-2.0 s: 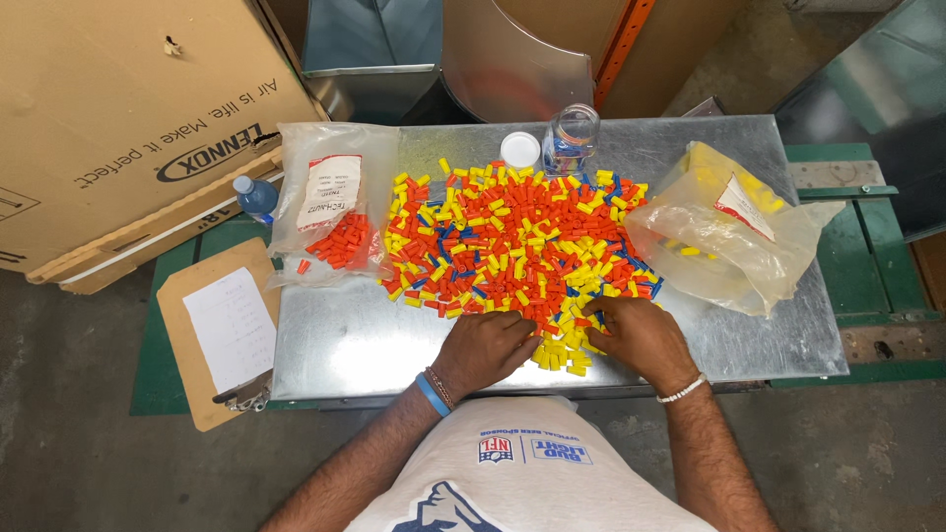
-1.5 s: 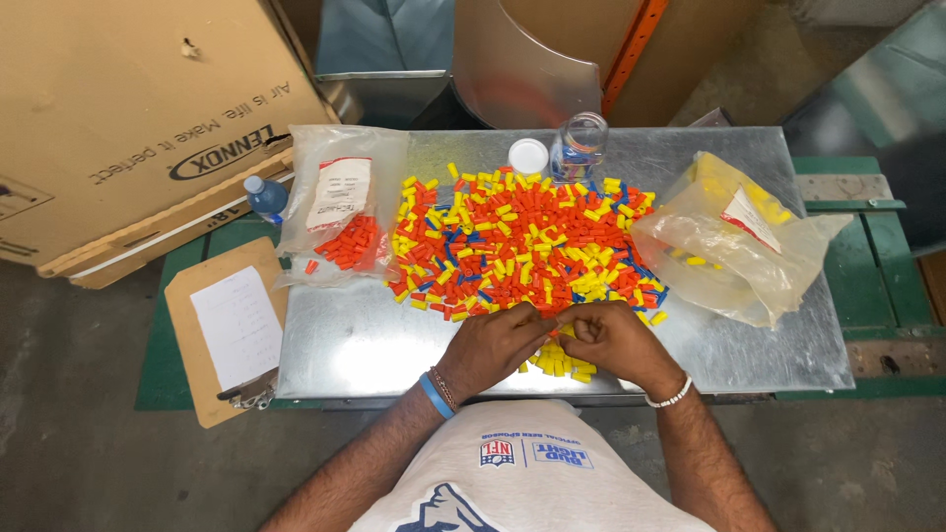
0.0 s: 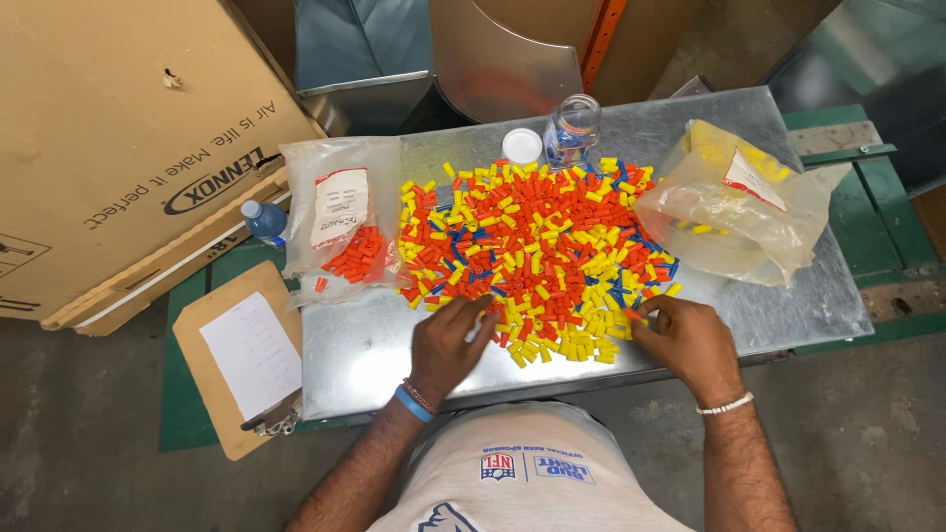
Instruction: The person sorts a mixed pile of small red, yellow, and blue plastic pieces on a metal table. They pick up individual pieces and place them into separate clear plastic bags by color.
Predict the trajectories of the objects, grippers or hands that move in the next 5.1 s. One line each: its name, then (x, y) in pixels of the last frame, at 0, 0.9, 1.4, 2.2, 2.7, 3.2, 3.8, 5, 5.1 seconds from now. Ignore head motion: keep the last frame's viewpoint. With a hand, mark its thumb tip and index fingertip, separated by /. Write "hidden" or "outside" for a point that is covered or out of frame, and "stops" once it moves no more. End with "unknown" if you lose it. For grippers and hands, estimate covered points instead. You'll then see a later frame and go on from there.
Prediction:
left hand: (497, 317)/(493, 303) (375, 250)/(368, 236) (468, 296)/(458, 291) (456, 290)/(450, 287) (393, 262)/(390, 257) (449, 335)/(456, 322) (454, 318)/(447, 309) (471, 326)/(463, 307) (466, 322)/(461, 308)
right hand: (630, 325)/(642, 318) (552, 323)/(545, 294) (571, 316)/(562, 293) (560, 310)/(550, 288) (560, 309)/(548, 288) (562, 313)/(552, 291) (562, 319)/(550, 298) (568, 333)/(553, 313) (567, 332)/(553, 312)

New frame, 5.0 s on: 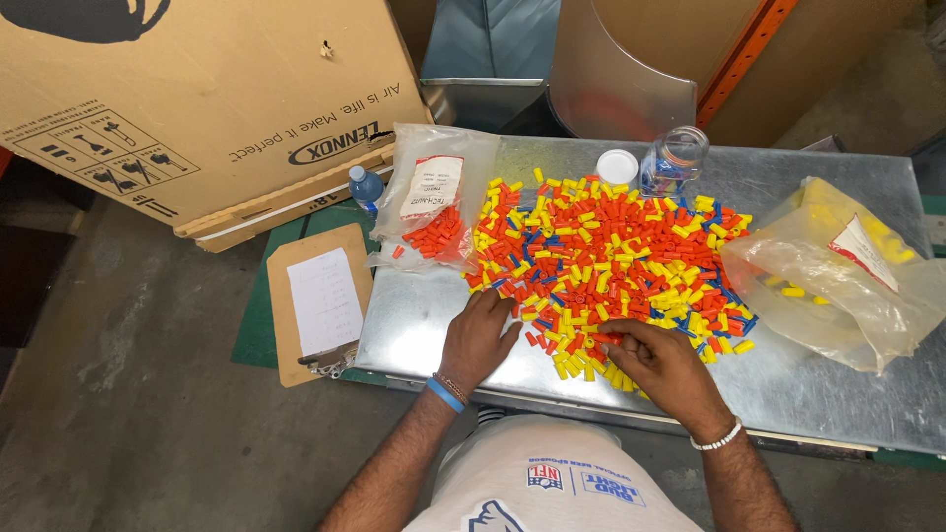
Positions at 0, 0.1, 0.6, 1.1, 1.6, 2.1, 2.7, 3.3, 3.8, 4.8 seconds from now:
small red plastic piece: (531, 338) (531, 338) (531, 338) (531, 338) (451, 238) hidden hidden hidden hidden hidden
left hand: (518, 325)/(515, 306) (514, 320)/(513, 306) (450, 245)/(437, 232) (527, 349)/(535, 332) (470, 249)/(464, 243) (535, 335)/(544, 303) (536, 330)/(544, 311) (519, 325)/(527, 305) (461, 245)/(454, 236) (537, 341)/(542, 325)

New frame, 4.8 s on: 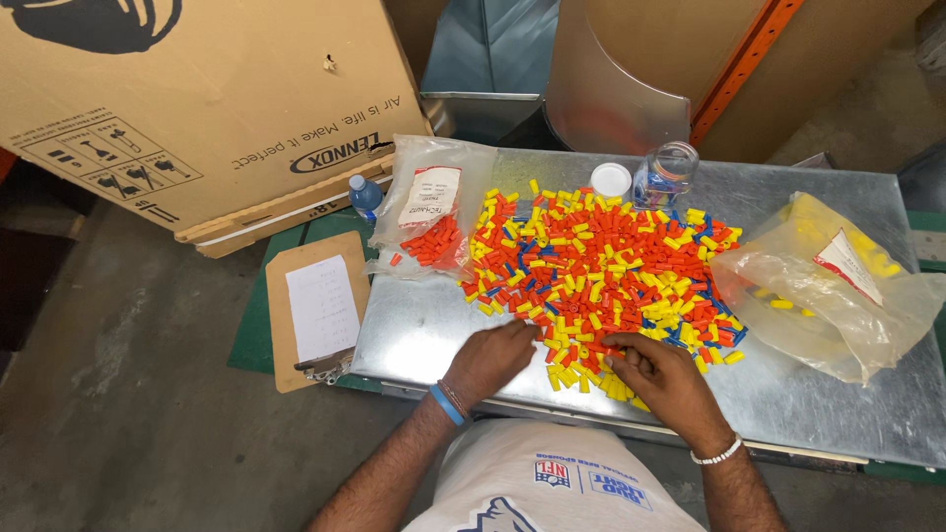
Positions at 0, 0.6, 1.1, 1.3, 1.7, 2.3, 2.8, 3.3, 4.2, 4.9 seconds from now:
left hand: (531, 350)/(536, 333) (471, 260)/(466, 252) (563, 350)/(554, 342) (558, 341)/(548, 333) (557, 367)/(550, 351) (547, 345)/(534, 335) (556, 342)/(541, 337) stops
right hand: (609, 362)/(601, 347) (615, 369)/(611, 350) (580, 391)/(571, 372) (575, 391)/(568, 373) (573, 384)/(570, 369) (727, 339)/(740, 323) (691, 390)/(710, 387) (710, 377)/(724, 380) (728, 367)/(734, 367) (740, 342)/(760, 332)

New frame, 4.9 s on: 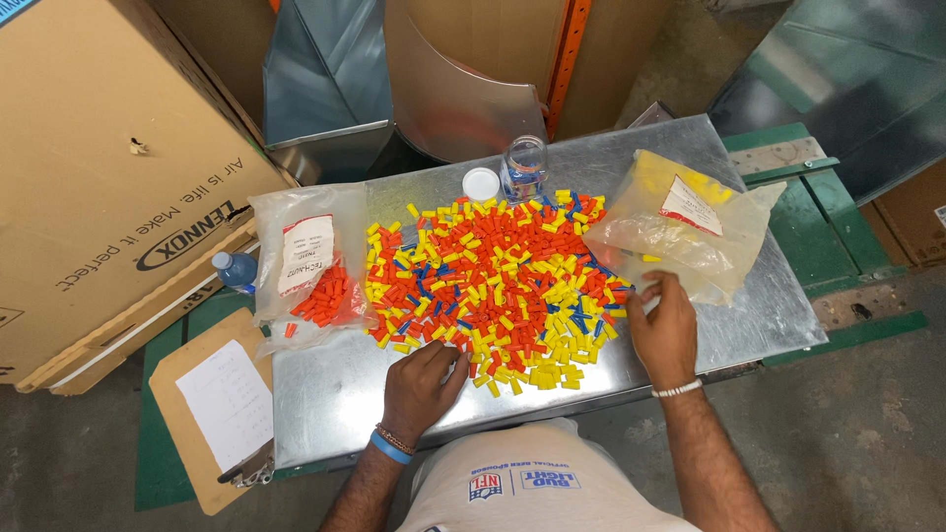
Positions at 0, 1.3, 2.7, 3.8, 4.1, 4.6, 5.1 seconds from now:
small red plastic piece: hidden hidden hidden (471, 368) (472, 366) (345, 301) hidden
left hand: (468, 355)/(461, 361) (466, 363)/(459, 370) (491, 369)/(490, 358) (446, 359)/(449, 341) (465, 378)/(478, 368) (357, 311)/(358, 299) (441, 363)/(444, 345)
right hand: (633, 296)/(646, 282) (613, 333)/(619, 332) (575, 321)/(567, 310) (517, 334)/(512, 324) (521, 336)/(512, 327) (515, 340)/(506, 331) (510, 344)/(500, 336)

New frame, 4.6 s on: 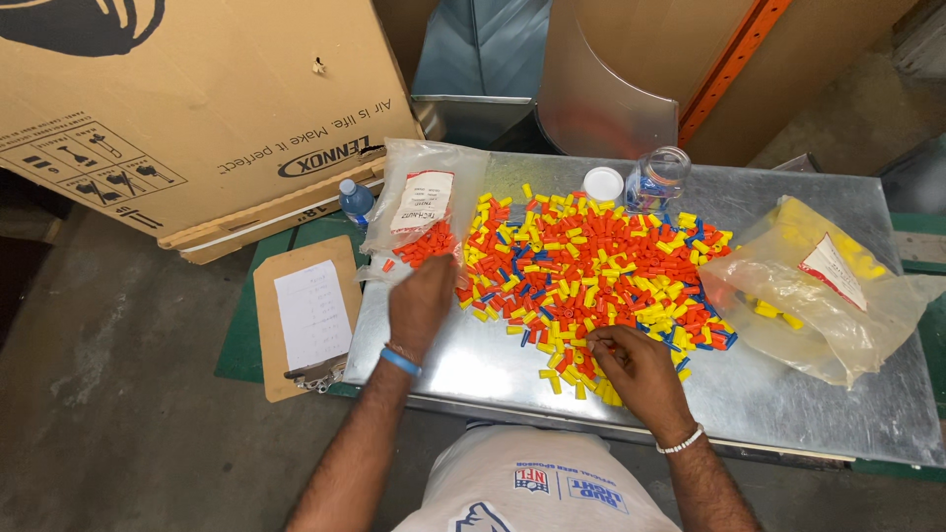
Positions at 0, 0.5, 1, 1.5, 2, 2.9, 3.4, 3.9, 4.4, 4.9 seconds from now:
small yellow plastic piece: hidden hidden (555, 346) (762, 311) hidden hidden hidden hidden hidden hidden
small blue plastic piece: hidden hidden hidden hidden hidden (687, 362) (687, 362) (702, 365) (658, 183) hidden
left hand: (452, 270)/(455, 260) (512, 345)/(520, 329) (548, 351)/(554, 343) (582, 365)/(586, 352) (567, 355)/(568, 345) (564, 350)/(564, 342) (558, 350)/(557, 342) (557, 348)/(555, 342) (548, 350)/(545, 346) (532, 348)/(530, 345)
right hand: (596, 347)/(589, 335) (589, 349)/(581, 339) (575, 360)/(573, 343) (737, 320)/(760, 314) (690, 376)/(682, 365) (748, 330)/(760, 339) (699, 370)/(695, 351) (695, 376)/(705, 369) (644, 203)/(650, 201) (631, 246)/(627, 243)

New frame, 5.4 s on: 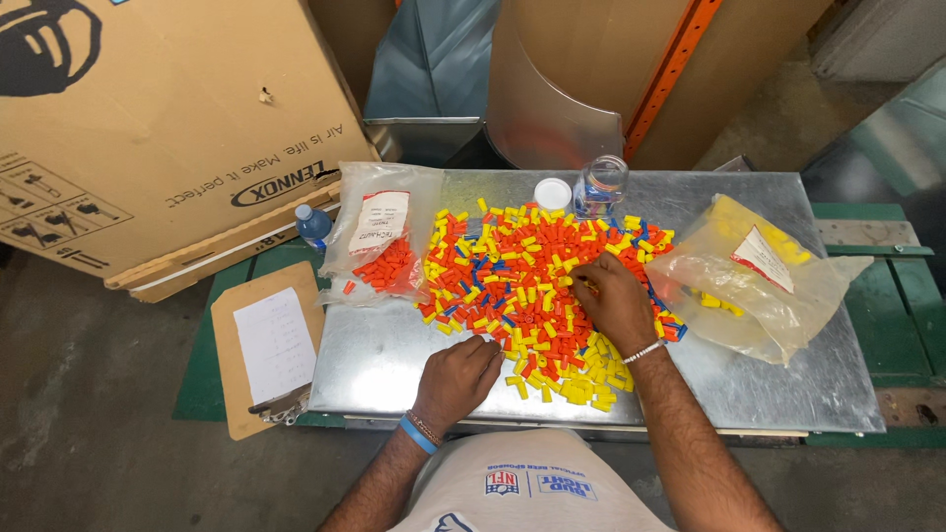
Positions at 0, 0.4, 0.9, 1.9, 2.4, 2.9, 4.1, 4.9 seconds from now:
small yellow plastic piece: (566, 281) (586, 292) (605, 299) hidden hidden hidden hidden hidden
small red plastic piece: hidden hidden hidden hidden (527, 302) (403, 255) hidden hidden
left hand: (501, 355)/(499, 352) (520, 353)/(518, 349) (520, 358)/(518, 354) (517, 363)/(513, 360) (500, 365)/(497, 363) (466, 377)/(464, 377) (478, 340)/(479, 328) (398, 265)/(395, 257)
right hand: (578, 281)/(573, 274) (589, 301)/(585, 284) (587, 299)/(595, 290) (587, 334)/(575, 311) (536, 308)/(526, 293) (405, 262)/(396, 245) (562, 329)/(558, 322) (536, 333)/(532, 325)

